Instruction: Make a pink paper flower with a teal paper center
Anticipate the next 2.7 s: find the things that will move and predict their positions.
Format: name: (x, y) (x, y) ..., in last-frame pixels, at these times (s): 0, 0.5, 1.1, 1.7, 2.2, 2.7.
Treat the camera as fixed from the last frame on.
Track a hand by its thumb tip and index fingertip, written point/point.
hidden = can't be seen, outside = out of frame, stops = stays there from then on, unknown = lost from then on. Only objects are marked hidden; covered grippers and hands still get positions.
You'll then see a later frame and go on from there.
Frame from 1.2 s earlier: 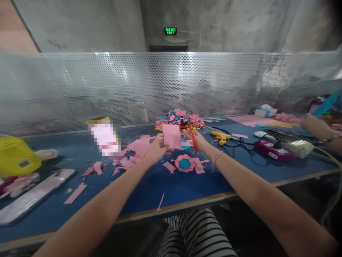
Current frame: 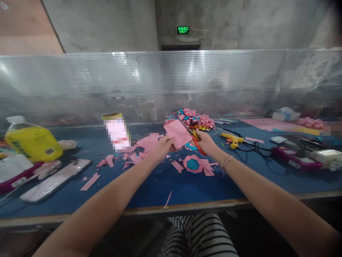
pink paper square: (178, 133) (163, 126) (166, 125) (165, 125) (169, 140) (159, 141)
left hand: (178, 137)/(175, 142) (168, 132)/(166, 134) (172, 134)/(168, 136) (168, 131)/(167, 132) (169, 145)/(169, 141) (160, 142)/(154, 128)

